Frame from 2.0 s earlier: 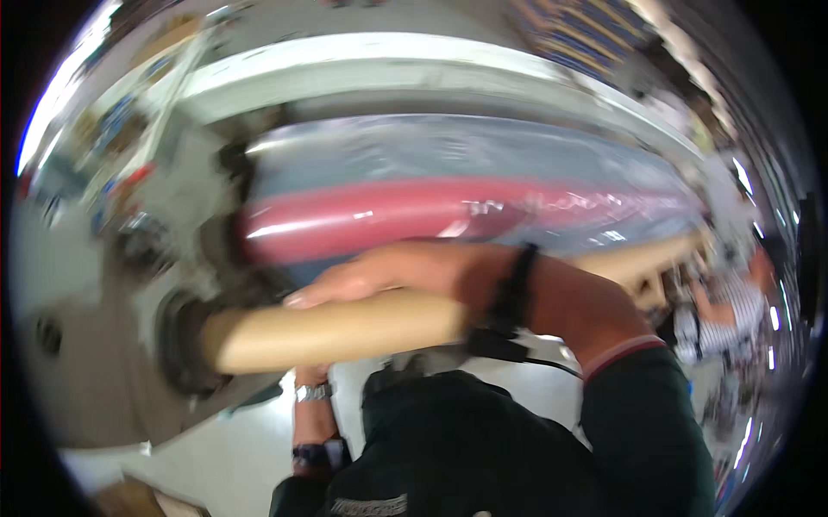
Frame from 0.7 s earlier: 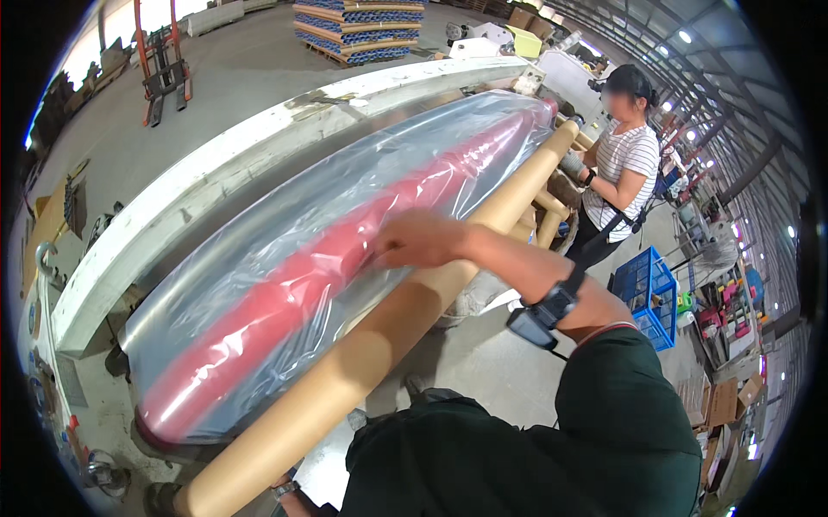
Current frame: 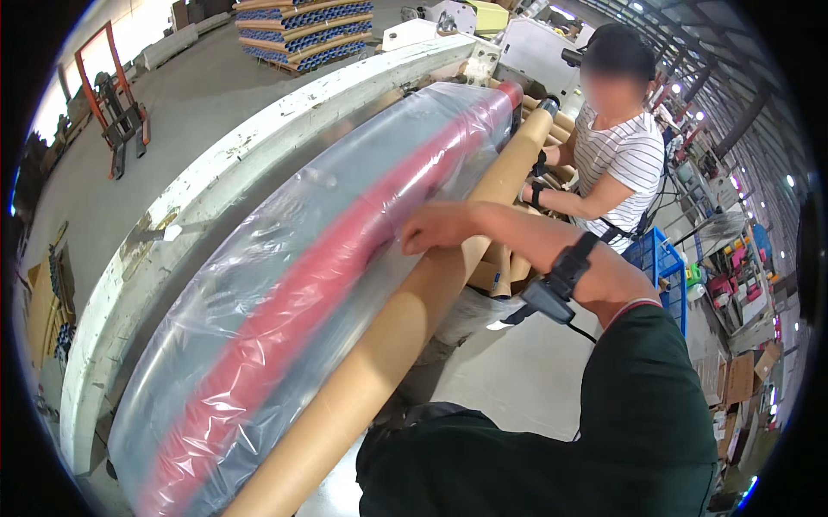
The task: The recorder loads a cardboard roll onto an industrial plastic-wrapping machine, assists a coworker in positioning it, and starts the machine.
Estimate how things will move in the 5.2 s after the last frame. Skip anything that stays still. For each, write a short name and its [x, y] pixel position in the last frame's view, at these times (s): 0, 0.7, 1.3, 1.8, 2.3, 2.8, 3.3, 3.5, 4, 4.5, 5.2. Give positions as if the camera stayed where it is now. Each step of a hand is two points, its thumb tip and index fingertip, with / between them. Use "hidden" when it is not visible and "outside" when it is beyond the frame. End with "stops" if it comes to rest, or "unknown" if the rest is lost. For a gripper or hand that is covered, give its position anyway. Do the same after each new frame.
clear plastic film: [330, 265] [293, 292] [267, 364] [239, 394] [224, 378] [196, 406] [218, 381] [250, 345] [317, 291] [309, 290] [349, 288]
left hand: [233, 480]/[233, 473] [226, 506]/[224, 501] [211, 516]/outside outside outside [297, 468]/[306, 464] [278, 456]/[290, 457] [275, 458]/[284, 455] [275, 464]/[280, 460] [278, 481]/[276, 476] outside/[269, 516]
right hand: [413, 246]/[420, 249] [426, 235]/[429, 231] [313, 413]/[310, 391] [249, 511]/[248, 491] [245, 486]/[256, 465] [244, 488]/[273, 481] [304, 408]/[326, 409] [331, 391]/[348, 390] [490, 256]/[494, 253] [464, 279]/[459, 284] [475, 255]/[467, 265]

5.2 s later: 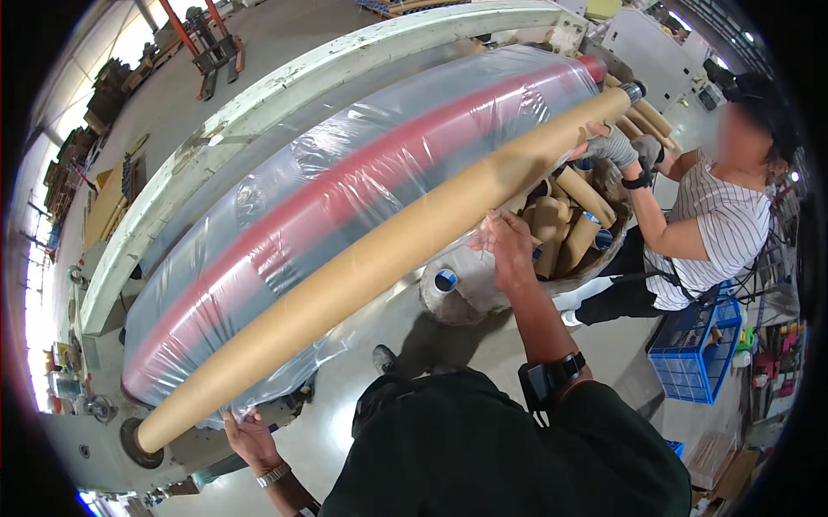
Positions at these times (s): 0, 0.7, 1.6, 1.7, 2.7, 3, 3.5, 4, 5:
clear plastic film: [336, 207] [261, 264] [166, 352] [167, 354] [205, 308] [175, 326] [142, 389] [312, 192] [312, 192]
long cardboard tube: [378, 256] [305, 314] [234, 364] [235, 365] [245, 361] [222, 370] [187, 412] [169, 430] [198, 403]
left hand: [223, 414]/[229, 404] [203, 444]/[209, 438] [186, 447]/[193, 446] [187, 449]/[194, 448] [196, 433]/[163, 407] [175, 426]/[160, 410] [163, 515]/[154, 513] [148, 512]/[144, 516] unknown
right hand: [492, 211]/[482, 221] [398, 308]/[362, 285] [284, 354]/[231, 337] [283, 354]/[230, 338] [247, 369]/[231, 338] [258, 308]/[271, 280] [183, 435]/[151, 417] [147, 420]/[126, 400] [157, 411]/[139, 390]

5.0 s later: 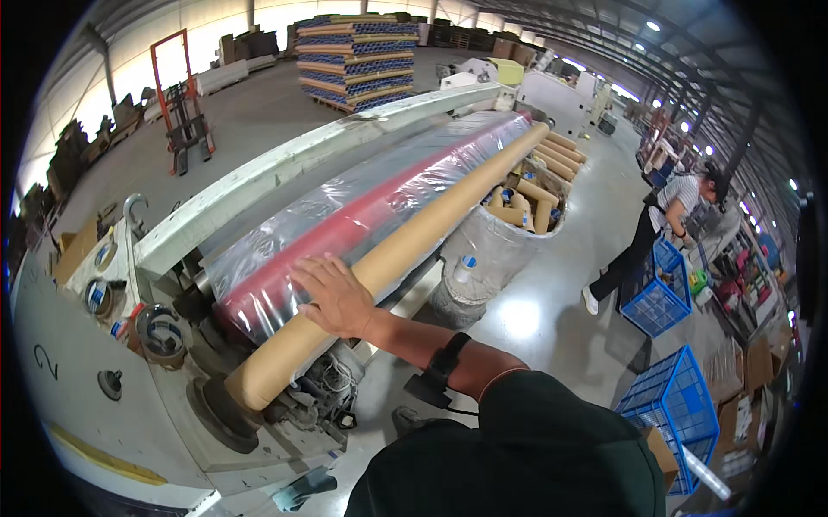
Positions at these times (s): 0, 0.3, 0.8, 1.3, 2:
long cardboard tube: [404, 246] [411, 240] [408, 239] [400, 241] [355, 287]
right hand: [297, 314]/[287, 276] [328, 277]/[328, 239] [331, 274]/[333, 236] [329, 279]/[327, 240] [354, 259]/[350, 226]

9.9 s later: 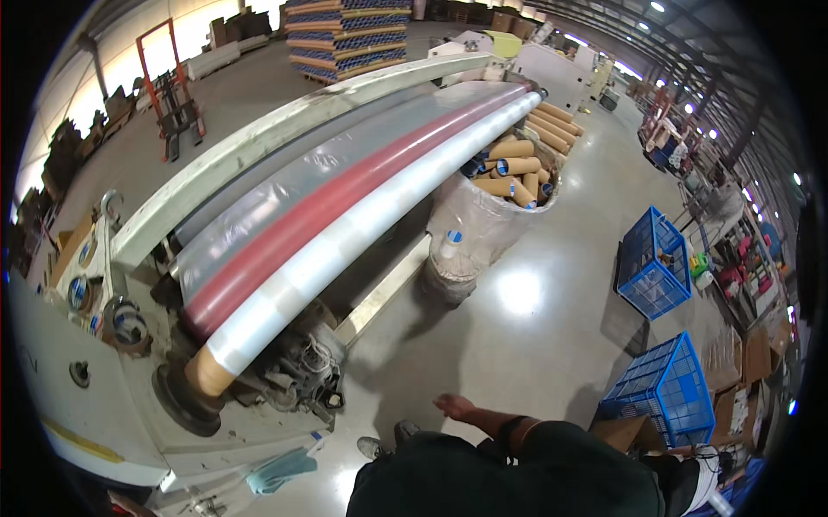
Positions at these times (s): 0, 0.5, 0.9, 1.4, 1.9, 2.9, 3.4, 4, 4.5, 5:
right hand: [435, 402]/[438, 405] [445, 412]/[446, 415] [445, 420]/[448, 421] [447, 412]/[450, 412] [454, 412]/[457, 411] [438, 426]/[442, 430] [441, 423]/[443, 430] [442, 421]/[445, 423] [448, 416]/[449, 416] [449, 412]/[452, 411]

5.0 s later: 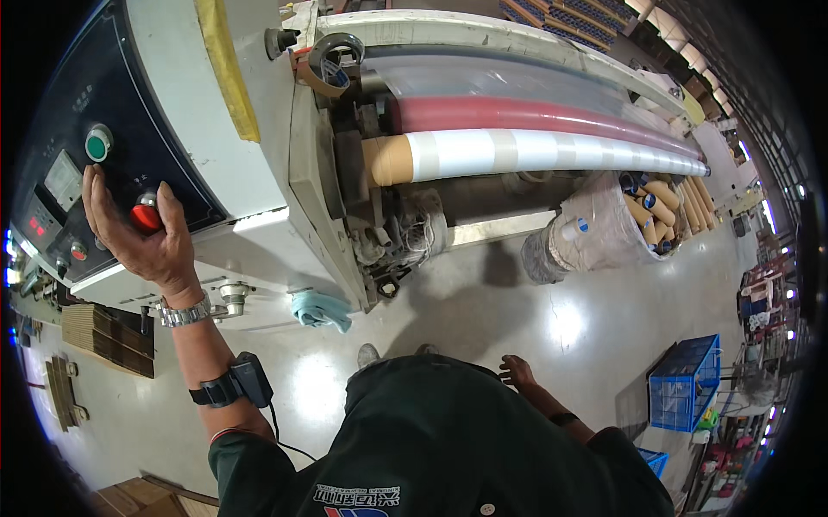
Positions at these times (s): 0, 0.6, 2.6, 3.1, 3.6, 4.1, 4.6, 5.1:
small black control knob: hidden hidden [97, 243] [101, 236] [100, 238] [114, 231] [107, 240] [96, 245]
left hand: [159, 176]/[98, 174] [151, 180]/[94, 176] [108, 233]/[89, 230] [111, 223]/[91, 219] [114, 228]/[91, 226] [129, 227]/[103, 223] [116, 231]/[97, 227] [105, 233]/[89, 234]
right hand: [506, 356]/[503, 358] [499, 359]/[494, 363] [468, 378]/[462, 381] [481, 393]/[476, 394] [471, 405]/[468, 405] [477, 372]/[476, 371] [469, 388]/[464, 392] [467, 384]/[463, 386]

